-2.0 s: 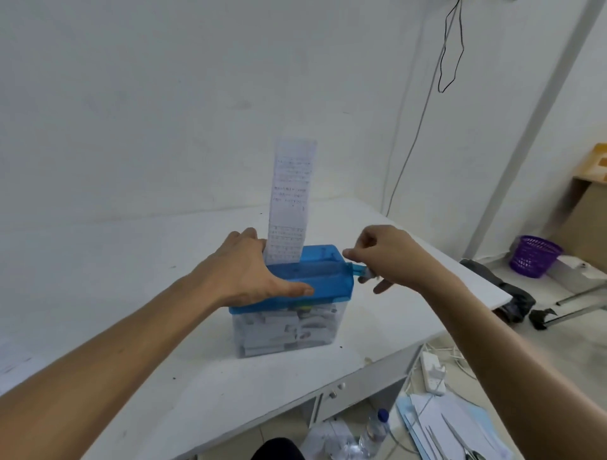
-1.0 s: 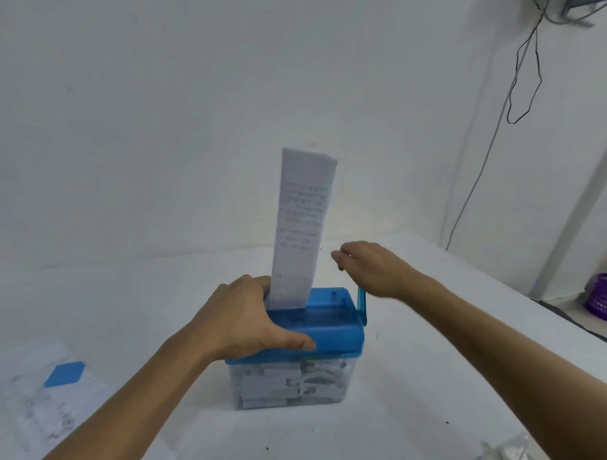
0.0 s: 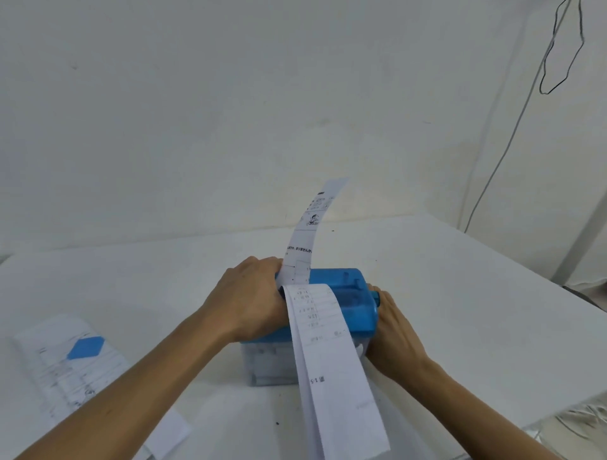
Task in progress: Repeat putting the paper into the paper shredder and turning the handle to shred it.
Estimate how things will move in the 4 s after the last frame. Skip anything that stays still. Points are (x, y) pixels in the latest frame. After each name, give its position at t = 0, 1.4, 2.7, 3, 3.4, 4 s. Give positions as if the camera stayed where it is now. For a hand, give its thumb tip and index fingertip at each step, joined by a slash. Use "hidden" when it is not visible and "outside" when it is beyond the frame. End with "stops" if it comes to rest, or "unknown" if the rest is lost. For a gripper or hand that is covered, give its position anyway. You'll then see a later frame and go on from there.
blue-lidded hand-crank paper shredder: (285, 338) (309, 338) (318, 335) (323, 337) stops
left hand: (306, 294)/(282, 291) (330, 313)/(297, 289) (350, 317)/(320, 280) (349, 314)/(324, 270) (351, 320)/(327, 276) (358, 316)/(319, 284)
right hand: (349, 325)/(344, 316) (377, 333)/(387, 341) (396, 351)/(394, 353) (395, 301)/(430, 341) (389, 246)/(395, 256) (375, 274)/(379, 283)

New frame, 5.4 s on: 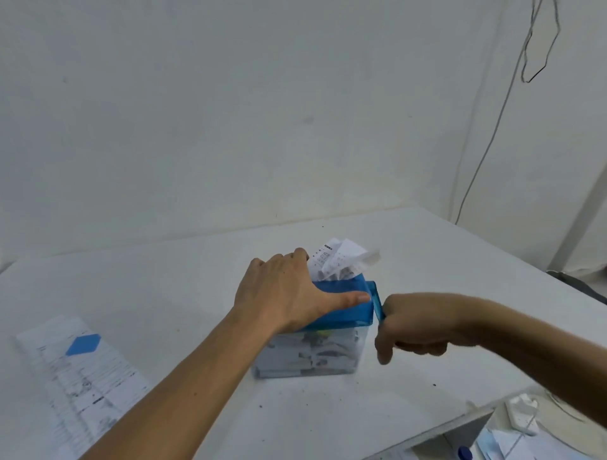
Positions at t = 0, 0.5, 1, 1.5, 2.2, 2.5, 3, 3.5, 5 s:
bunch of white printed paper strips: (340, 260) (340, 260) (340, 260) (327, 256) (333, 247) (315, 257) (308, 251) (338, 252) (338, 252)
left hand: (368, 296)/(306, 279) (368, 295)/(313, 265) (371, 295)/(319, 245) (351, 259)/(323, 264) (345, 287)/(320, 261) (354, 288)/(335, 274) (352, 289)/(330, 269) (350, 277)/(327, 273) (357, 302)/(321, 275)
right hand: (381, 357)/(400, 342) (383, 329)/(382, 321) (383, 269)/(390, 291) (348, 246)/(366, 248) (339, 254)/(344, 239) (303, 250)/(337, 263) (295, 238)/(319, 267) (409, 228)/(393, 197) (386, 318)/(397, 324)

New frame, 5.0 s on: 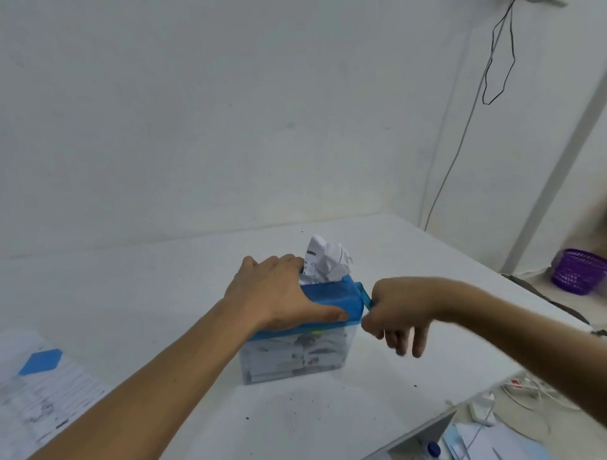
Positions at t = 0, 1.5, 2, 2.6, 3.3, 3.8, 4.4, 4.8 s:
left hand: (345, 310)/(307, 283) (346, 301)/(317, 273) (349, 301)/(311, 277) (354, 307)/(313, 278) (351, 304)/(309, 283) (350, 306)/(313, 278) (340, 270)/(316, 256) (327, 264)/(307, 274)
right hand: (371, 325)/(382, 331) (336, 262)/(344, 261) (331, 298)/(331, 302) (368, 321)/(390, 346) (358, 326)/(355, 332) (353, 231)/(377, 252) (349, 260)/(320, 254) (333, 265)/(324, 270)

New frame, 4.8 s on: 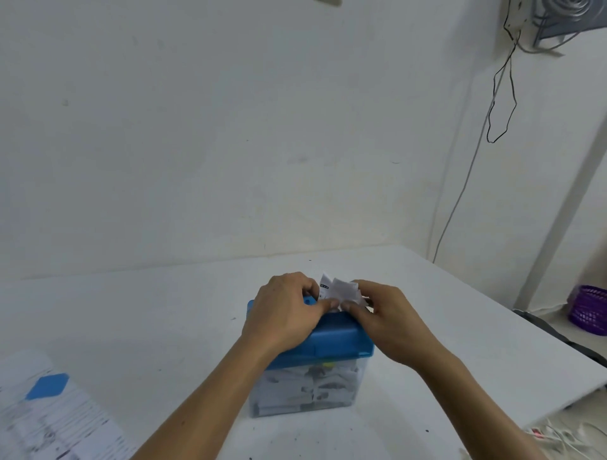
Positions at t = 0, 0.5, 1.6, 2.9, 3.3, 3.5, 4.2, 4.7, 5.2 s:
blue-lidded hand-crank paper shredder: (309, 360) (308, 364) (305, 362) (304, 361) (302, 358) (312, 359) (347, 363) (347, 360) (333, 353)
bunch of white printed paper strips: (341, 292) (336, 296) (318, 294) (314, 295) (318, 289) (328, 290) (364, 291) (406, 269) (432, 301)
left hand: (339, 297)/(319, 306) (332, 298)/(318, 312) (346, 335)/(322, 316) (344, 334)/(317, 312) (348, 328)/(313, 314) unknown
right hand: (344, 297)/(336, 302) (339, 297)/(333, 301) (304, 280)/(333, 308) (301, 277)/(332, 305) (315, 238)/(325, 272) unknown

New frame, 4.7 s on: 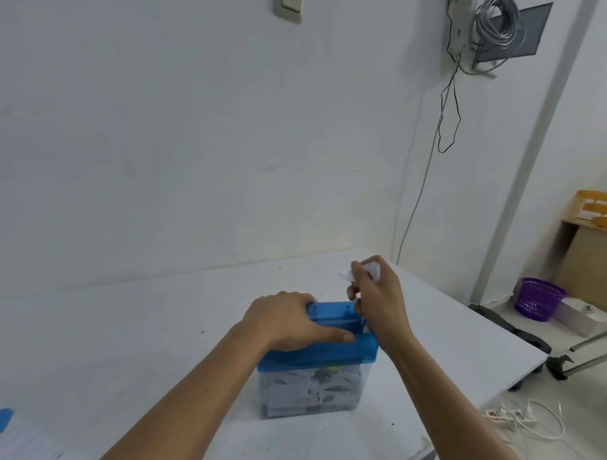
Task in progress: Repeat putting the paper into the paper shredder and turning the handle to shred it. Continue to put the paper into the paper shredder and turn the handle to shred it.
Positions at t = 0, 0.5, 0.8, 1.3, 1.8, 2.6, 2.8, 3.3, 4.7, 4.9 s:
blue-lidded hand-crank paper shredder: (316, 364) (300, 359) (299, 359) (299, 362) (300, 360) (299, 362) (300, 361) (301, 353) stops
bunch of white printed paper strips: (368, 273) (393, 302) (378, 304) hidden hidden (369, 366) (382, 374) (440, 354) (406, 354) (408, 331)
left hand: (352, 335)/(321, 313) (339, 330)/(313, 310) (338, 331)/(312, 297) (355, 338)/(320, 307) (354, 339)/(320, 314) (355, 338)/(320, 306) (356, 337)/(318, 311) (354, 329)/(314, 311) (352, 327)/(314, 285) (352, 311)/(306, 273)
right hand: (359, 262)/(358, 274) (391, 296)/(371, 284) (371, 312)/(357, 276) (342, 333)/(337, 317) (360, 361)/(386, 359) (346, 325)/(346, 338) (352, 343)/(354, 352) (375, 330)/(395, 339) (373, 317)/(365, 340) (385, 305)/(361, 301)

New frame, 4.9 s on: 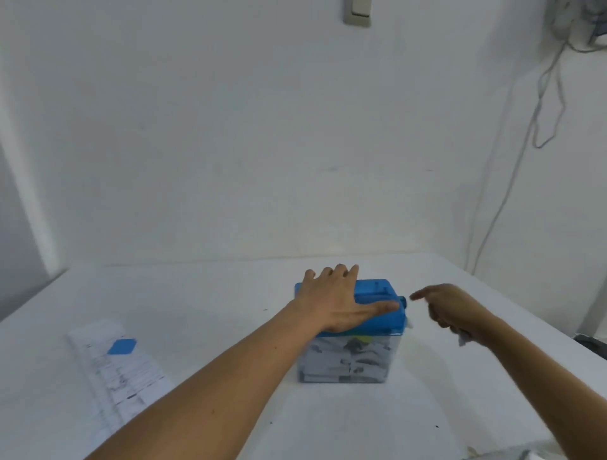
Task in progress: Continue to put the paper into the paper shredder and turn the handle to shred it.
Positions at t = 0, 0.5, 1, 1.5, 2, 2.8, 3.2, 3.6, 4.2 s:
stack of paper strips with blue patch: (123, 375) (123, 375) (126, 389) (113, 386) (128, 384) stops
left hand: (396, 304)/(356, 266) (214, 299)/(207, 301) (91, 397)/(67, 411) (109, 410)/(99, 386) (107, 388)/(98, 359) (99, 384)/(100, 375) (93, 388)/(95, 379) (84, 389)/(90, 385) (88, 401)/(110, 379)
right hand: (439, 307)/(414, 301) (260, 285)/(260, 306) (124, 399)/(175, 376) (149, 392)/(158, 388) (122, 405)/(156, 385) (115, 408)/(129, 398) (100, 413)/(131, 388) (114, 403)/(142, 382) (122, 402)/(144, 379)

